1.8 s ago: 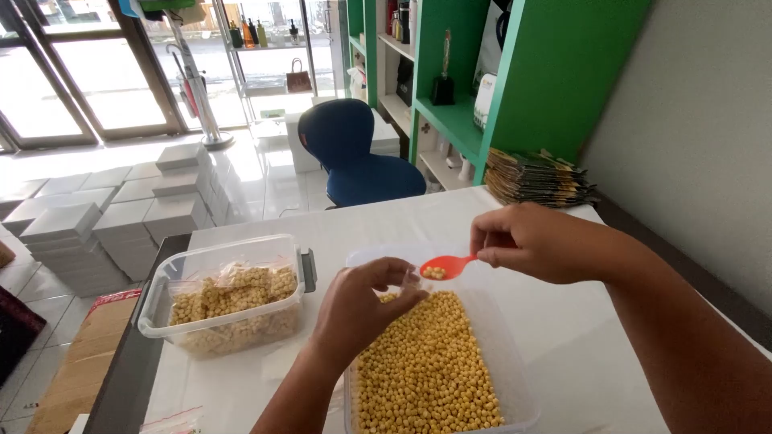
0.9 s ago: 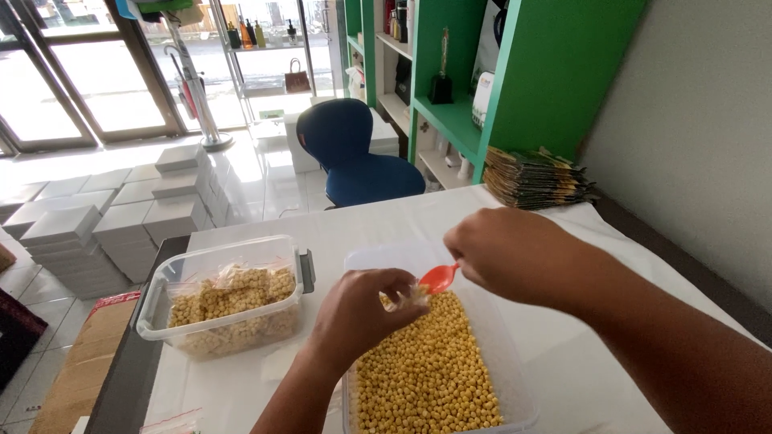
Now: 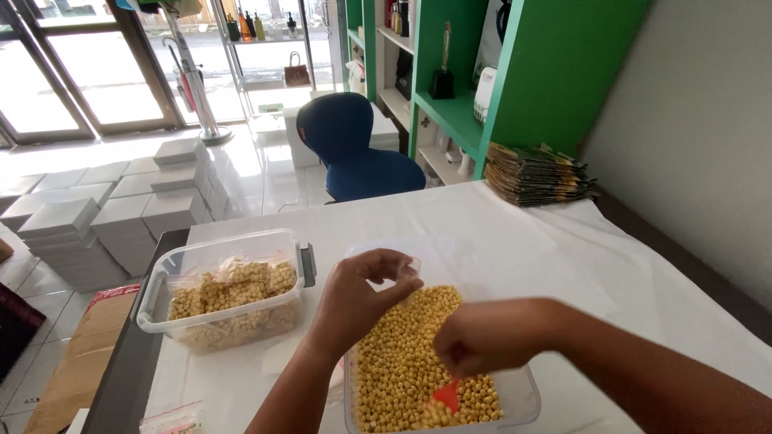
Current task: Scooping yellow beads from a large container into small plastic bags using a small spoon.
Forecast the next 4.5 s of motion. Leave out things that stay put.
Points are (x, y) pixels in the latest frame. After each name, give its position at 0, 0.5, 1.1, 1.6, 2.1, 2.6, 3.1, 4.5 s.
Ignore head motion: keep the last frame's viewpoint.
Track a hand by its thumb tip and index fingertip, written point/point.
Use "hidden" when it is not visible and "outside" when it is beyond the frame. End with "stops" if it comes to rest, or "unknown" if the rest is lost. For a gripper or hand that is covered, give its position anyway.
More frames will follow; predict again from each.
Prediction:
small red plastic spoon: (452, 386) (474, 271) (463, 266) (439, 395) (439, 372) stops
small clear zip bag: (407, 277) (404, 291) (403, 292) (411, 297) (409, 290) (409, 285) (416, 291) hidden
left hand: (417, 282)/(410, 263) (421, 302)/(416, 274) (422, 296)/(418, 275) (427, 292)/(408, 288) (417, 283)/(404, 275) (405, 271)/(405, 270) (410, 274)/(409, 277) (256, 391)/(272, 374)
right hand: (456, 375)/(458, 374) (486, 264)/(487, 272) (477, 261)/(477, 272) (446, 385)/(433, 375) (421, 271)/(421, 278) (423, 270)/(424, 277) (410, 277)/(419, 279) (417, 306)/(425, 304)

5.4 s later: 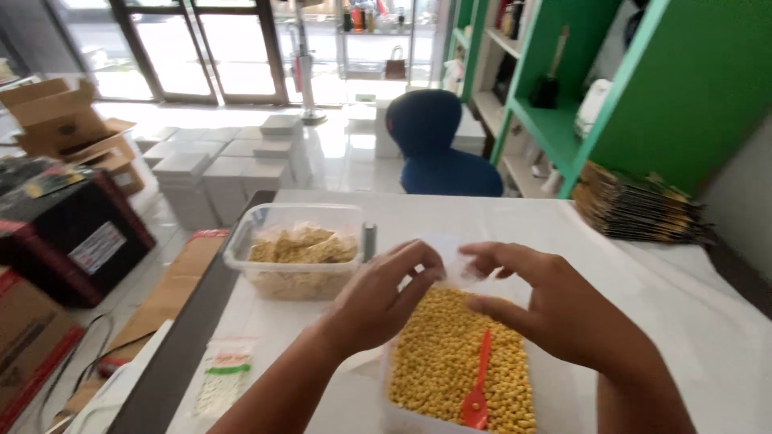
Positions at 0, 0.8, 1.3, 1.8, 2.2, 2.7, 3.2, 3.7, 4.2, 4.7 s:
small clear zip bag: (451, 268) (475, 265) (470, 266) (473, 266) (469, 269) (471, 264) (472, 257) (471, 258) (473, 262) (477, 268)
left hand: (434, 269)/(434, 278) (490, 270)/(457, 283) (469, 261)/(453, 277) (481, 260)/(455, 279) (474, 257)/(463, 275) (470, 261)/(460, 271) (480, 256)/(463, 276) (468, 261)/(460, 272) (475, 268)/(465, 280) (478, 284)/(466, 285)
right hand: (468, 304)/(458, 254) (466, 263)/(481, 280) (466, 268)/(477, 263) (462, 272)/(488, 261) (465, 274)/(500, 256) (475, 261)/(469, 266) (470, 262)/(480, 241) (474, 264)/(480, 249) (478, 261)/(480, 270) (481, 271)/(496, 291)

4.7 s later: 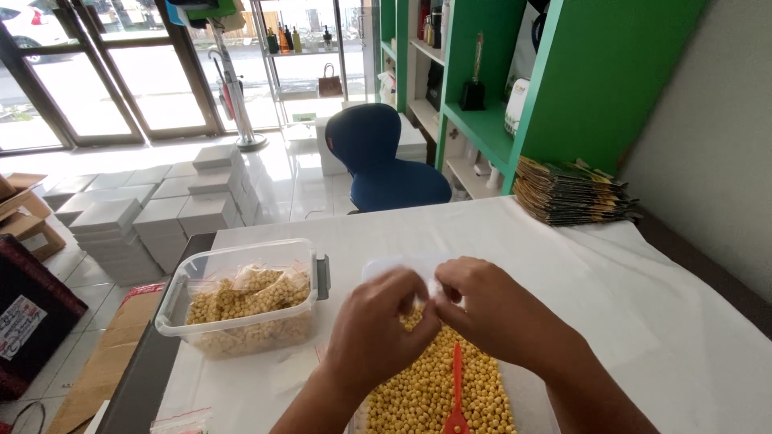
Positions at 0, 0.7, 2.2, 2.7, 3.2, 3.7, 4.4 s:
small red plastic spoon: (457, 397) (457, 397) (457, 397) (457, 397) (457, 397) (470, 417) (453, 415)
small clear zip bag: (429, 292) (433, 294) (435, 293) (433, 295) (429, 289) (416, 304) (411, 304)
left hand: (433, 308)/(421, 312) (450, 315)/(442, 283) (449, 314)/(443, 282) (454, 321)/(447, 280) (446, 309)/(436, 270) (438, 320)/(436, 295) (441, 318)/(435, 287)
right hand: (434, 293)/(452, 312) (442, 295)/(460, 316) (431, 286)/(455, 309) (432, 290)/(459, 309) (460, 281)/(473, 312) (471, 382)/(487, 395) (465, 403)/(467, 410)

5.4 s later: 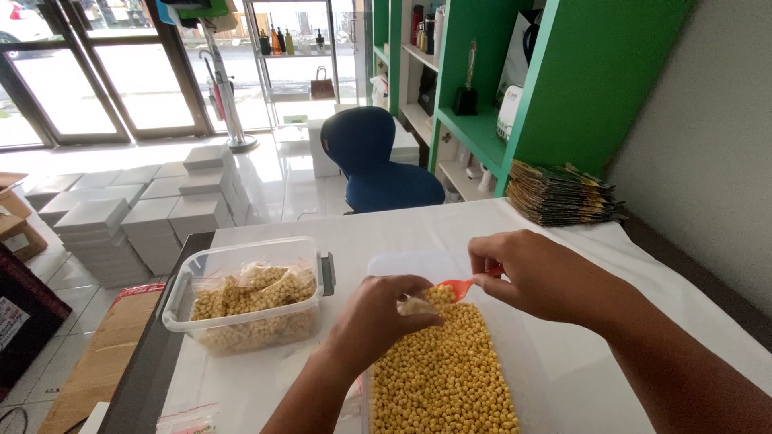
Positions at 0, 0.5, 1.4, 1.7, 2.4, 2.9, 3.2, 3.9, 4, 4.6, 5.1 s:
small red plastic spoon: (469, 283) (469, 281) (457, 421) (459, 382) (478, 283) (476, 284) (474, 285) (481, 280) (480, 281) (484, 297) (456, 399)
left hand: (444, 323)/(433, 289) (442, 321)/(437, 303) (442, 305)/(440, 282) (445, 312)/(439, 288) (448, 321)/(439, 289) stops
right hand: (476, 283)/(490, 286) (475, 282)/(486, 288) (463, 404)/(467, 414) (465, 379)/(471, 377) (483, 283)/(498, 294) (481, 284)/(501, 297) (477, 284)/(499, 296) (488, 276)/(505, 292) (485, 281)/(503, 294) (494, 296)/(505, 305) (450, 343)/(446, 332)

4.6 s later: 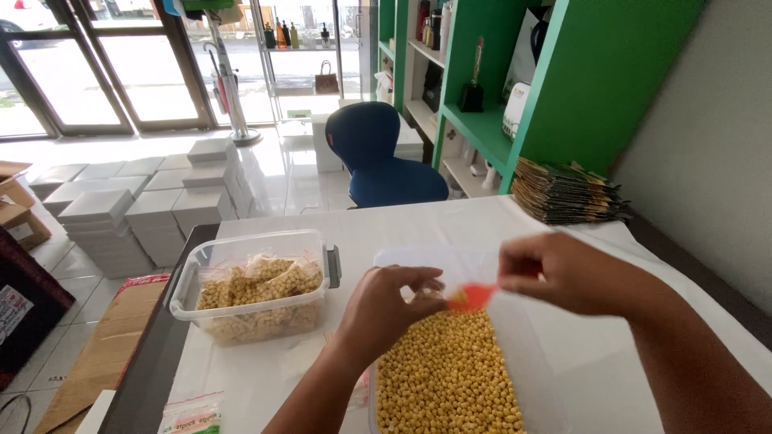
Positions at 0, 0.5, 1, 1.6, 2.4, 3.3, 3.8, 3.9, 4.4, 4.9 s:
small red plastic spoon: (490, 291) (460, 392) stops
small clear zip bag: (425, 295) (430, 302) (433, 288) (438, 286) (431, 287) (292, 249) hidden hidden hidden hidden
small clear zip bag: hidden hidden hidden hidden hidden hidden hidden hidden (297, 359) (294, 332)
left hand: (452, 307)/(443, 272) (454, 311)/(439, 267) (432, 271)/(430, 272) (433, 272)/(431, 274) (433, 276)/(429, 273) (305, 246)/(291, 247) (313, 412)/(312, 379) (306, 406)/(307, 398) (282, 379)/(288, 380) (280, 351)/(287, 341)
right hand: (502, 289)/(513, 298) (458, 335)/(453, 324) (449, 272)/(451, 278) (448, 273)/(448, 277) (442, 275)/(447, 282) (419, 339)/(419, 325) (420, 344)/(424, 334) (420, 346)/(423, 334) (421, 348)/(424, 335) (417, 327)/(422, 320)

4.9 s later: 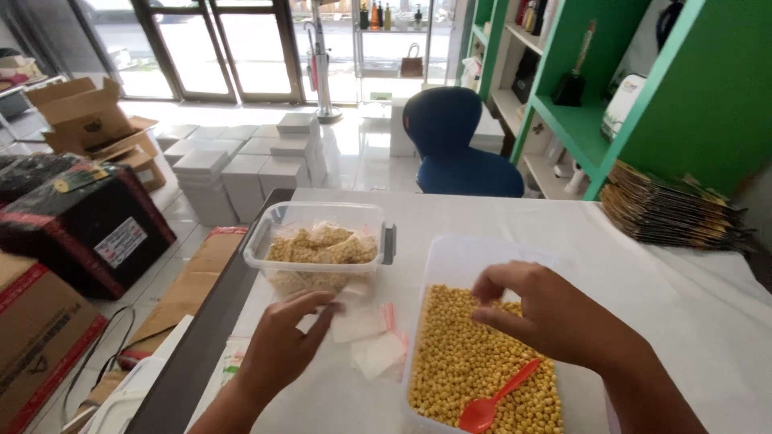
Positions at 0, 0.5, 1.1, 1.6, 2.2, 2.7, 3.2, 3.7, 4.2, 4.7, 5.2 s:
small clear zip bag: (350, 295) (493, 265) (506, 254) (505, 255) (502, 253) (502, 256) (502, 261) (504, 259) (511, 263) (511, 262) (506, 267)
left hand: (334, 310)/(342, 302) (485, 256)/(480, 273) (506, 259)/(497, 254) (514, 253)/(512, 257) (499, 250)/(502, 250) (502, 255)/(500, 257) (499, 262)/(489, 274) (508, 275)/(503, 260) (514, 281)/(528, 242) (521, 286)/(521, 245) (518, 290)/(518, 253)
right hand: (470, 316)/(477, 311) (508, 286)/(506, 290) (510, 263)/(511, 277) (499, 270)/(513, 281) (505, 255)/(509, 264) (507, 254)/(512, 267) (512, 260)/(526, 273) (511, 261)/(512, 270) (505, 259)/(517, 259) (509, 257)/(527, 273) (506, 264)/(523, 276)

